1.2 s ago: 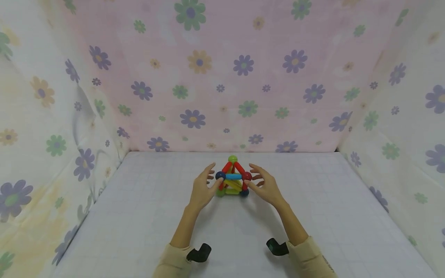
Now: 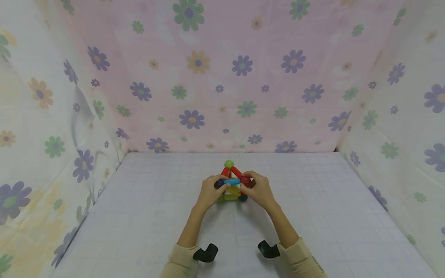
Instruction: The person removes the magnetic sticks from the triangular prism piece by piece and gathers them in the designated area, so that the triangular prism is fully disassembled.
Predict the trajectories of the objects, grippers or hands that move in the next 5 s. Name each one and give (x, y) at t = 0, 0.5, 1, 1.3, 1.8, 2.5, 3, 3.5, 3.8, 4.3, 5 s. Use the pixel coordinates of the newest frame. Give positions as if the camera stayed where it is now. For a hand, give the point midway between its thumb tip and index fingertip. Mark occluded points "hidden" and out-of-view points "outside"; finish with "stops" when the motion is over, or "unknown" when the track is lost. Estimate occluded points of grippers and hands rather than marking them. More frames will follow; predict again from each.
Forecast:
red magnetic ball: (246, 180) (248, 179) (248, 179) (249, 180) (251, 181) (257, 177) (270, 174) (263, 173) (260, 171) stops
right hand: (246, 182) (248, 180) (249, 179) (249, 180) (249, 180) (254, 176) (270, 171) (264, 172) (263, 171) (268, 173) (260, 174)

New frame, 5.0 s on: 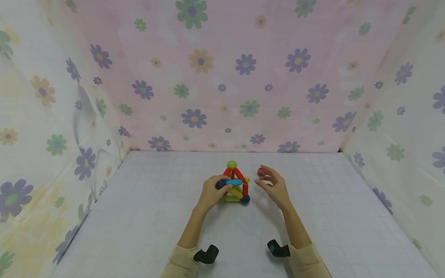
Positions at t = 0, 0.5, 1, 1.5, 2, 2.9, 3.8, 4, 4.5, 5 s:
right hand: (262, 174) (254, 176) (248, 179) (245, 182) (244, 182) (239, 184) (240, 183) (239, 182) (238, 183) (242, 179)

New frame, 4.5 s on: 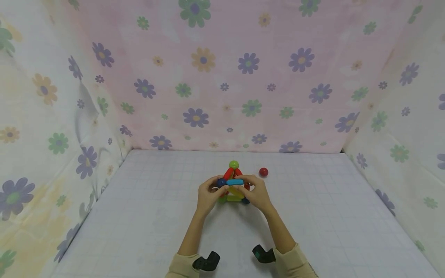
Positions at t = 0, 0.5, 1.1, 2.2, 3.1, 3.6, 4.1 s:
short blue magnetic stick: (236, 182) (241, 177) (258, 174) (283, 176) stops
right hand: (240, 183) (244, 179) (262, 176) (287, 177) (288, 175) (290, 176) (293, 175)

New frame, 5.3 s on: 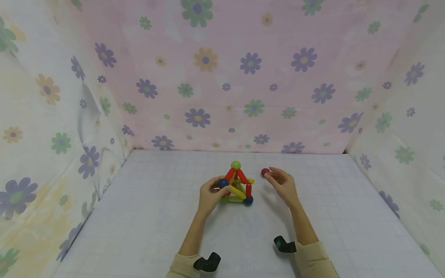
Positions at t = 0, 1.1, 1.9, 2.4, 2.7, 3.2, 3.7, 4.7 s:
magnetic stick-and-ball prism: (236, 187) (236, 187) (235, 187) (235, 192) (235, 195) (235, 203) stops
short red magnetic stick: (242, 176) (241, 176) (242, 176) (240, 179) (240, 180) (237, 185) (237, 182) (238, 178)
long yellow magnetic stick: (243, 181) (244, 181) (243, 182) (241, 185) (239, 188) (237, 193) stops
right hand: (272, 172) (247, 178) (246, 178) (246, 182) (246, 183) (241, 188) (242, 182) (243, 180)

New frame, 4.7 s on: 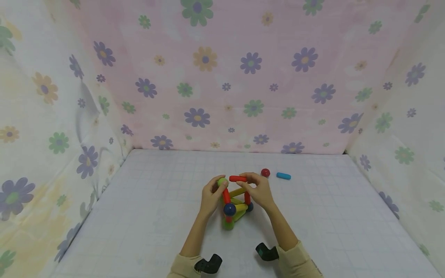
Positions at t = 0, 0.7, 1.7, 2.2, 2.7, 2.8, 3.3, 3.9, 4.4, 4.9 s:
short red magnetic stick: (238, 178) (245, 178) (274, 177) (281, 178) (284, 180) stops
right hand: (243, 180) (251, 178) (280, 178) (287, 179) (290, 180) (291, 179) (293, 180) stops

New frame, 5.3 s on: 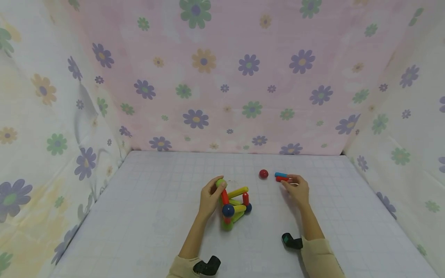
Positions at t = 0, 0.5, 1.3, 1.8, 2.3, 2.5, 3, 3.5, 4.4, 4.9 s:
left hand: (228, 180) (228, 181) (228, 181) (228, 181) (228, 181) (228, 181) (228, 180) (228, 181) (224, 198) (225, 198)
right hand: (290, 179) (279, 178) (263, 175) (253, 177) (243, 187) (243, 189) (245, 188) stops

